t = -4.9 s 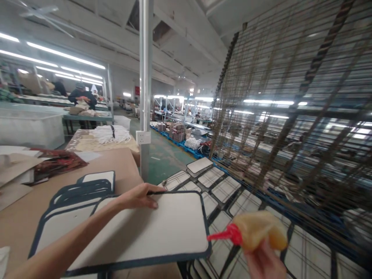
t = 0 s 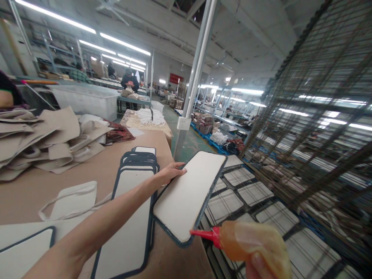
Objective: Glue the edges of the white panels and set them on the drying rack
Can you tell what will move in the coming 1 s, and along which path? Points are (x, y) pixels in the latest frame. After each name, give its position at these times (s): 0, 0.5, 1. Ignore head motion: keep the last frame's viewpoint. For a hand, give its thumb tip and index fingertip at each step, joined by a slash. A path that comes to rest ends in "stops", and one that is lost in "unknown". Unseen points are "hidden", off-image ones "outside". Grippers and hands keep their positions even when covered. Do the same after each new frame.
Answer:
glue squeeze bottle with red nozzle: (264, 209) (266, 201) (255, 253)
white panel with dark trim: (191, 194) (200, 208) (222, 211)
left hand: (191, 171)/(187, 165) (203, 185)/(202, 176) (217, 197)/(223, 181)

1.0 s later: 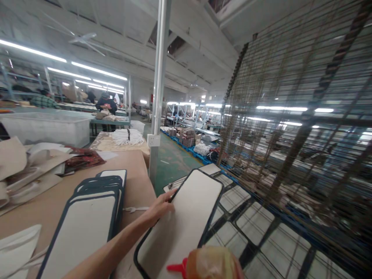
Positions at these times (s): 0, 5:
glue squeeze bottle with red nozzle: (210, 264) (161, 202)
white panel with dark trim: (180, 225) (178, 183)
white panel with dark trim: (81, 234) (81, 250)
left hand: (173, 211)/(184, 192) (60, 245)/(65, 238)
right hand: (232, 252)/(230, 243) (163, 198)/(162, 199)

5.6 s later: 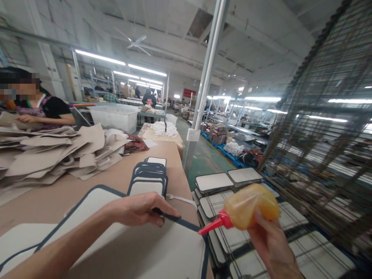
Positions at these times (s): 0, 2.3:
glue squeeze bottle with red nozzle: (249, 207) (274, 229)
right hand: (255, 205)/(253, 198) (274, 232)/(275, 205)

